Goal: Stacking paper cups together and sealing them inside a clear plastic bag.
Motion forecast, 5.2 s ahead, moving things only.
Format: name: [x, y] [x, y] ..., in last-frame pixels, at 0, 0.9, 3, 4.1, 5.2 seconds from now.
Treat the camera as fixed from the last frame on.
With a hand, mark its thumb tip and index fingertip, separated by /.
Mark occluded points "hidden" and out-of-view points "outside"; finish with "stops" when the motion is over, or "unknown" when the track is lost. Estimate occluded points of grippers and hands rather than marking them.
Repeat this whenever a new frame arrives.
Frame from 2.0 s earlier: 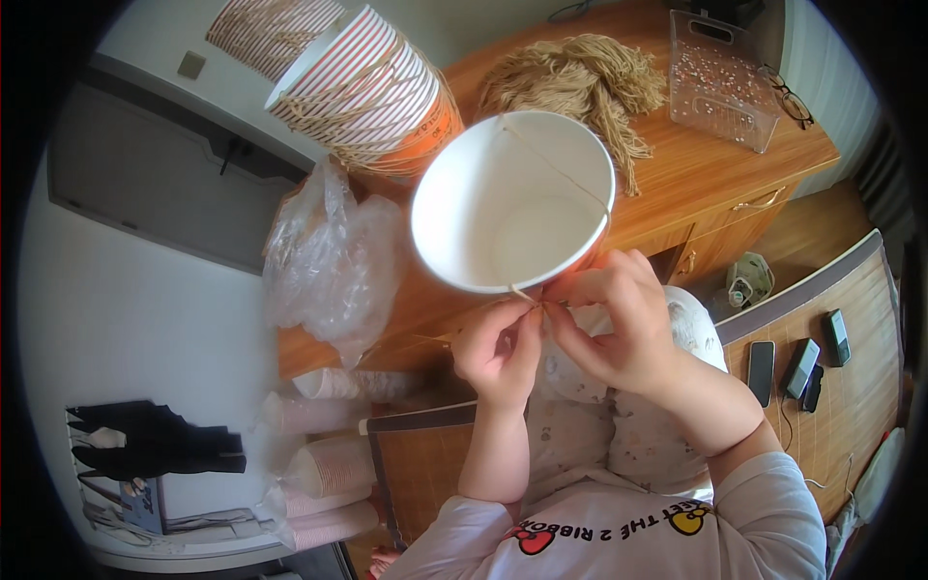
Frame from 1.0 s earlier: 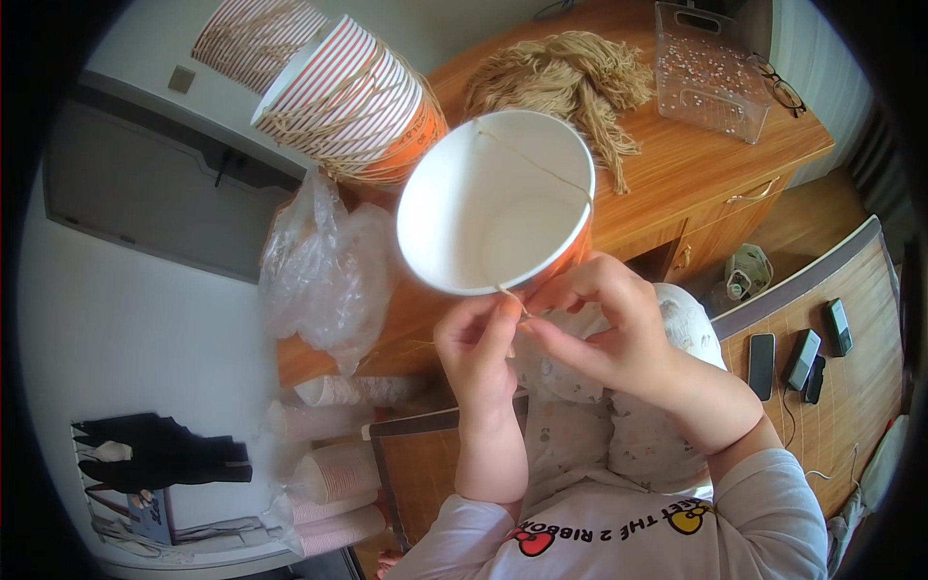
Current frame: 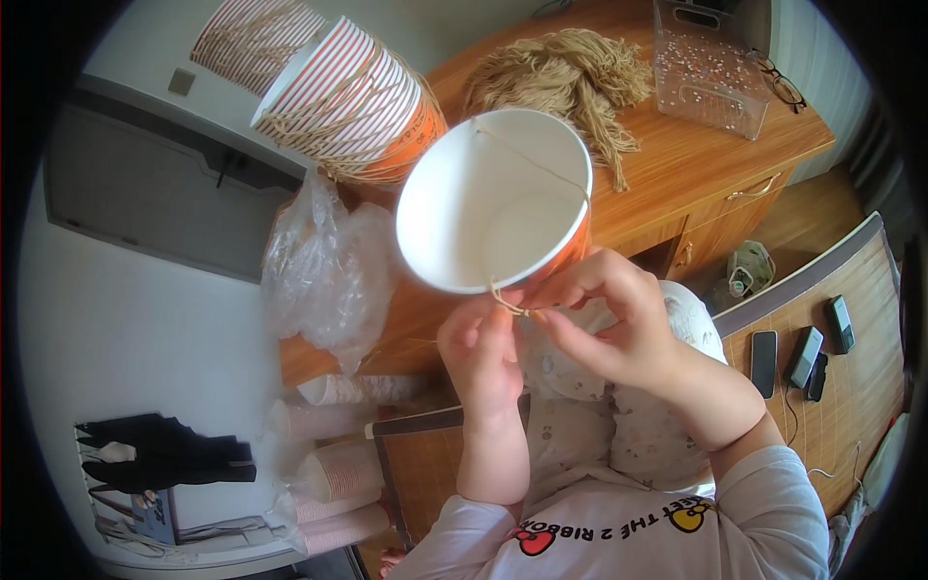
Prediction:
orange and white paper cup with twine handle: [494, 202] [489, 204] [512, 303] [260, 13] [302, 47]
left hand: [490, 304]/[509, 296] [519, 321]/[514, 304] [448, 439]/[441, 433] [211, 89]/[204, 94] [305, 117]/[290, 129]
right hand: [547, 315]/[565, 297] [556, 322]/[567, 296] [594, 223]/[560, 218] [568, 263]/[562, 265] [564, 268]/[560, 266]

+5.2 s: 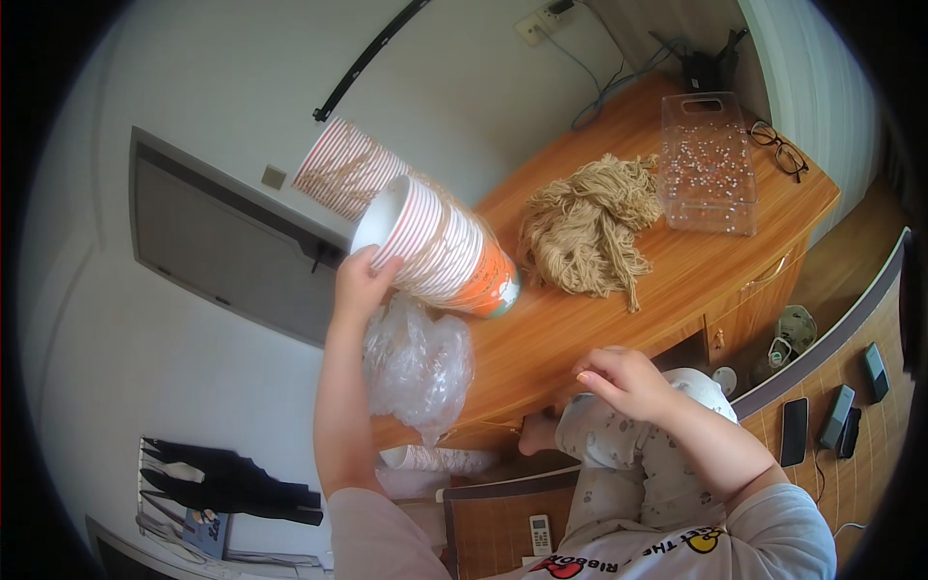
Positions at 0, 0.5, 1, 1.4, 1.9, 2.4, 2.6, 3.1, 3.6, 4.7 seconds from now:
orange and white paper cup with twine handle: [386, 223] [389, 305] [391, 308] [249, 377] [229, 346] [303, 336] [324, 344] [359, 306] stops
short stack of paper cups: [441, 252] [463, 329] [462, 325] [375, 368] [281, 359] [354, 351] [372, 361] [421, 333] stops
tall stack of paper cups: [351, 171] [351, 171] [351, 171] [351, 171] [351, 171] [351, 171] [351, 171] [351, 171] [375, 189] [235, 98]
left hand: [393, 259]/[382, 265] [412, 352]/[389, 341] [419, 359]/[441, 324] [355, 366]/[369, 322] [284, 368]/[289, 334] [346, 374]/[362, 345] [368, 382]/[376, 355] [364, 328]/[384, 302] [374, 226]/[399, 209] [126, 170]/[175, 126]
right hand: [581, 379]/[583, 375] [577, 375]/[575, 345] [524, 331]/[546, 254] [381, 437]/[416, 250] [308, 364]/[307, 275] [369, 368]/[368, 296] [398, 378]/[392, 304] [467, 287]/[462, 223] [413, 214]/[444, 164] [155, 174]/outside

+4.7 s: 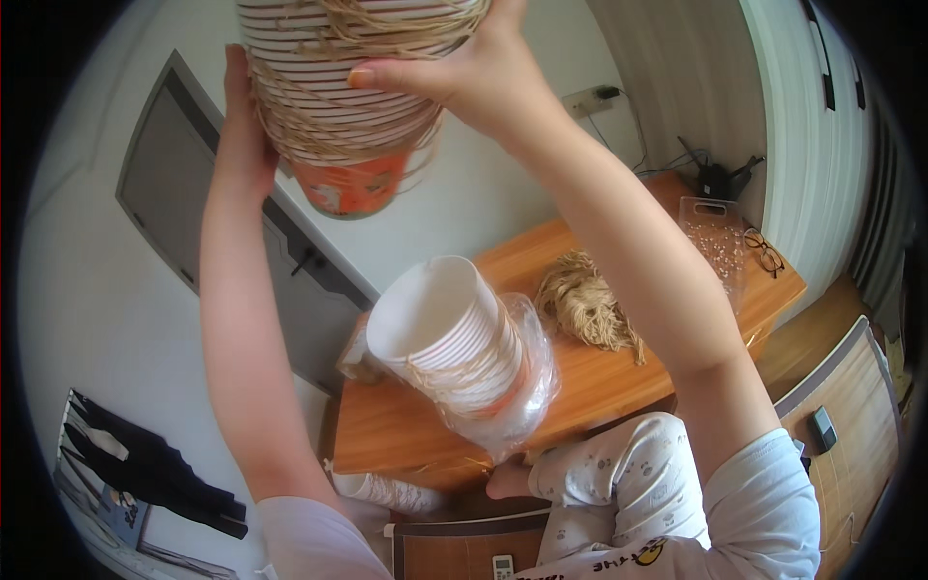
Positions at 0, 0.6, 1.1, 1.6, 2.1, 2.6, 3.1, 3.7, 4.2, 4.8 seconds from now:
short stack of paper cups: [457, 345] [457, 345] [457, 345] [457, 345] [457, 345] [457, 345] [457, 345] [458, 372] [442, 396] [442, 396]
tall stack of paper cups: [355, 58] [436, 78] [453, 123] [402, 141] [343, 178] [332, 205] [345, 218] [344, 200] [351, 207] [351, 207]
left hand: [222, 54]/[276, 49] [265, 86]/[333, 78] [273, 181]/[325, 153] [268, 208]/[327, 184] [279, 241]/[344, 213] [291, 271]/[343, 240] [309, 273]/[348, 246] [328, 281]/[353, 249] [352, 334]/[368, 303] [423, 392]/[431, 393]
right hand: [351, 62]/outside [481, 111]/[567, 4] [468, 280]/[573, 72] [426, 280]/[517, 80] [368, 263]/[419, 96] [362, 289]/[410, 132] [378, 303]/[423, 148] [427, 256]/[450, 183] [506, 247]/[507, 214] [534, 311]/[543, 330]

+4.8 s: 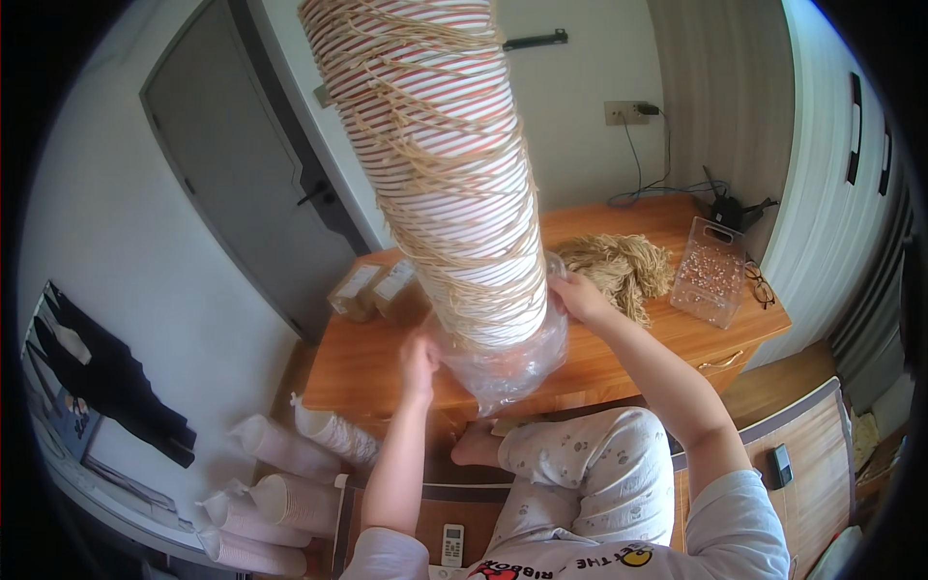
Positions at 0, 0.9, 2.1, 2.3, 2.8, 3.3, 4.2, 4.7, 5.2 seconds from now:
short stack of paper cups: [487, 300] [487, 300] [490, 315] [487, 318] [479, 322] [488, 323] [488, 323] [488, 323] [479, 315]
tall stack of paper cups: [434, 126] [434, 126] [444, 156] [447, 157] [437, 159] [445, 149] [445, 149] [445, 149] [424, 141]
clear plastic bag: [508, 365] [462, 181] [461, 219] [459, 225] [454, 225] [461, 208] [461, 208] [461, 208] [442, 196]
small cardboard box: [400, 290] [400, 290] [400, 290] [400, 290] [400, 290] [384, 289] [351, 266] [341, 259] [341, 259]
left hand: [422, 334]/[430, 336] [294, 3]/[280, 21] [460, 356]/[463, 346] [439, 361]/[449, 348] [405, 340]/[407, 313] [410, 313]/[391, 280] [331, 280]/[340, 288] [369, 298]/[375, 278] [414, 290]/[416, 274]
right hand: [548, 278]/[552, 298] outside [546, 264]/[532, 248] [551, 264]/[535, 248] [557, 283]/[560, 252] [565, 351]/[581, 316] [558, 353]/[569, 326] [569, 310]/[579, 273] [533, 242]/[526, 221]

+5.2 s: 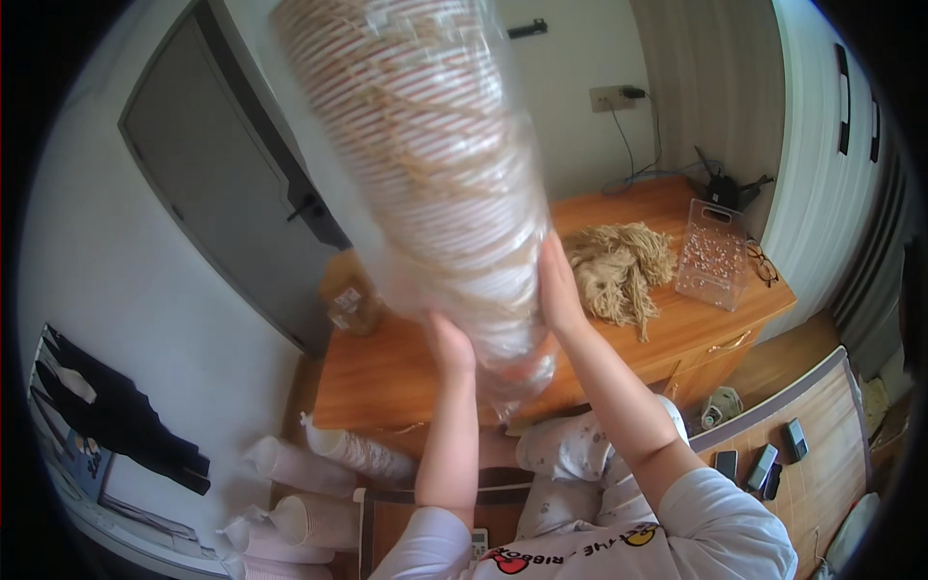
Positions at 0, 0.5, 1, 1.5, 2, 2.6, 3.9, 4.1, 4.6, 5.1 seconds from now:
short stack of paper cups: [492, 319] [496, 302] [501, 298] [495, 300] [497, 302] [515, 304] outside outside hidden hidden
tall stack of paper cups: [420, 145] [425, 130] [424, 127] [413, 129] [407, 126] [408, 117] [598, 347] [614, 456] [614, 542] outside
clear plastic bag: [444, 200] [447, 183] [437, 155] [425, 146] [423, 141] [426, 134] [629, 381] [622, 413] outside outside
left hand: [423, 298]/[423, 281] [372, 257]/[384, 234] [315, 104]/[338, 86] [255, 13]/[303, 36] outside unknown
right hand: [541, 241]/[532, 219] [535, 168]/[532, 155] outside outside outside outside unknown

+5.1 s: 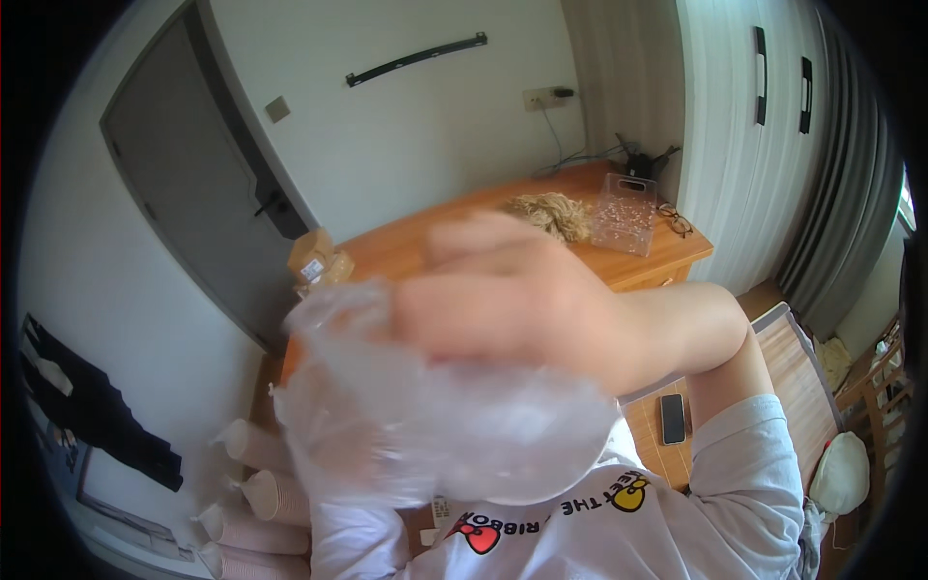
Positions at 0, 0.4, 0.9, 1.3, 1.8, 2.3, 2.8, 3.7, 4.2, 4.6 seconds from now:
tall stack of paper cups: [529, 442] [484, 337] [485, 337] [469, 362] [493, 379] [495, 340] [486, 320] [485, 326] [479, 325] [470, 317]
clear plastic bag: [442, 413] [443, 261] [469, 262] [491, 280] [463, 319] [425, 309] [469, 284] [480, 266] [463, 210] [516, 274]
left hand: [436, 350]/[442, 297] [452, 253]/[469, 261] [447, 263]/[448, 234] [439, 264]/[449, 235] [474, 279]/[479, 249] [472, 286]/[486, 267] [492, 288]/[518, 247] [472, 307]/[481, 298] [475, 303]/[478, 293] [472, 294]/[502, 275]
right hand: [447, 398]/[424, 348] [428, 228]/[411, 167] [475, 308]/[423, 271] [434, 312]/[392, 271] [447, 266]/[438, 251] [393, 290]/[378, 273] [455, 130]/[471, 162] [491, 228]/[498, 218] [492, 79]/[487, 38] [483, 201]/[462, 217]

